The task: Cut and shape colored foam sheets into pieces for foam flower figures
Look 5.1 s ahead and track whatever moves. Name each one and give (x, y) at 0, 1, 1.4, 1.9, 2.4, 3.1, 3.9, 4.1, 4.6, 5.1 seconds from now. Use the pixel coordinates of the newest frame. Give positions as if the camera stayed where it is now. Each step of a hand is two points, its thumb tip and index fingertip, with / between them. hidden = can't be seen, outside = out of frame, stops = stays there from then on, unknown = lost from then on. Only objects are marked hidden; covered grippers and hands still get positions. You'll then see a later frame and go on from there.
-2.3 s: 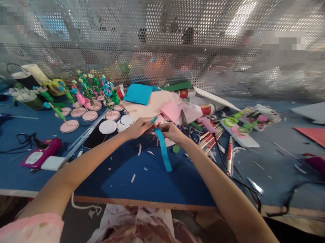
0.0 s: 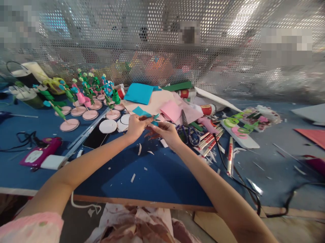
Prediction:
left hand: (156, 118)/(152, 121) (161, 121)/(159, 123) (162, 124)/(157, 127) (160, 121)/(156, 123) (157, 116)/(155, 121) (162, 124)/(161, 124) unknown
right hand: (151, 126)/(148, 126) (154, 125)/(155, 124) (154, 125)/(167, 121) (153, 126)/(161, 124) (156, 124)/(155, 133) (158, 124)/(162, 131) (153, 125)/(154, 127) (154, 126)/(155, 127) (154, 130)/(156, 129) (153, 126)/(158, 132)

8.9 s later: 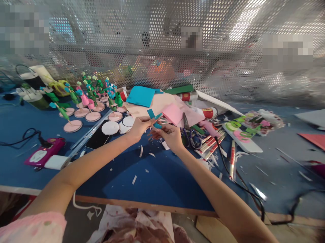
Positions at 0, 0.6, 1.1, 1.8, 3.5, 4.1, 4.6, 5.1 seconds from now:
blue foam strip: (155, 119) (158, 124) (157, 121) (163, 125) (174, 140) (163, 129) (158, 128) (152, 133)
left hand: (160, 119)/(161, 121) (164, 128)/(166, 124) (159, 118)/(159, 125) (164, 129)/(163, 127) (172, 140)/(183, 135) (163, 134)/(169, 130) (162, 131)/(160, 124) (156, 136)/(155, 125)
right hand: (155, 129)/(155, 131) (153, 133)/(157, 132) (156, 128)/(155, 128) (155, 131)/(156, 129) (163, 143)/(168, 143) (166, 125)/(160, 127) (161, 122)/(156, 126) (154, 129)/(155, 132)

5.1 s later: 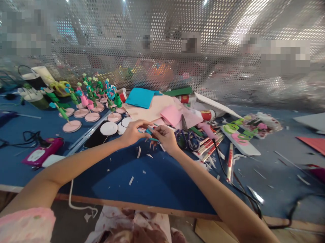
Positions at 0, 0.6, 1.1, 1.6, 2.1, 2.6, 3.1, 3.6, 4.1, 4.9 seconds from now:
blue foam strip: (150, 134) (145, 132) (146, 132) (146, 129) (146, 126) (147, 131) (145, 127) (144, 125) (144, 125) (146, 129)
left hand: (154, 137)/(153, 126) (148, 136)/(147, 129) (147, 134)/(150, 127) (145, 129)/(149, 130) (146, 128)/(152, 131) (148, 131)/(152, 128) (145, 128)/(150, 124) (144, 127)/(146, 122) (143, 126)/(145, 122) (147, 130)/(150, 127)
right hand: (151, 130)/(153, 133) (145, 132)/(150, 135) (148, 130)/(150, 134) (151, 125)/(149, 132) (146, 129)/(149, 134) (152, 125)/(145, 129) (148, 126)/(148, 131) (146, 131)/(151, 126) (149, 125)/(152, 131) (147, 127)/(154, 130)

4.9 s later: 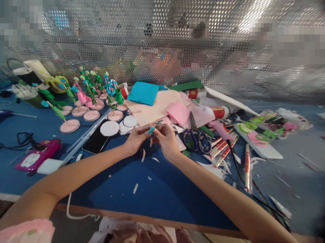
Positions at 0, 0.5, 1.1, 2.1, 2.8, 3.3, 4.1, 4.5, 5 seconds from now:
left hand: (153, 131)/(155, 127) (150, 129)/(151, 123) (151, 130)/(154, 125) (151, 130)/(153, 125) (156, 135)/(156, 129) (150, 128)/(146, 135) stops
right hand: (153, 128)/(160, 131) (156, 127)/(154, 132) (153, 129)/(155, 134) (155, 127)/(155, 133) (154, 129)/(155, 133) (155, 129)/(157, 135) (151, 141)/(152, 133) (152, 138)/(152, 134) (153, 137)/(154, 135)

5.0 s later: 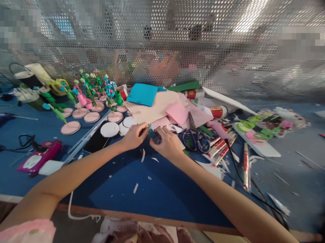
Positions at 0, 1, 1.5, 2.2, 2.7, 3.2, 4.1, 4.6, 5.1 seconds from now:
left hand: (150, 130)/(145, 135) (152, 128)/(147, 136) (149, 129)/(144, 136) (147, 128)/(145, 136) (152, 129)/(148, 137) (153, 130)/(151, 137) (151, 132)/(149, 138) stops
right hand: (153, 138)/(153, 135) (151, 138)/(153, 136) (153, 136)/(153, 132) (152, 134)/(151, 129) (145, 138)/(149, 134) (149, 139)/(155, 135) (151, 130)/(154, 139) (150, 129)/(153, 138) (152, 126)/(154, 140)

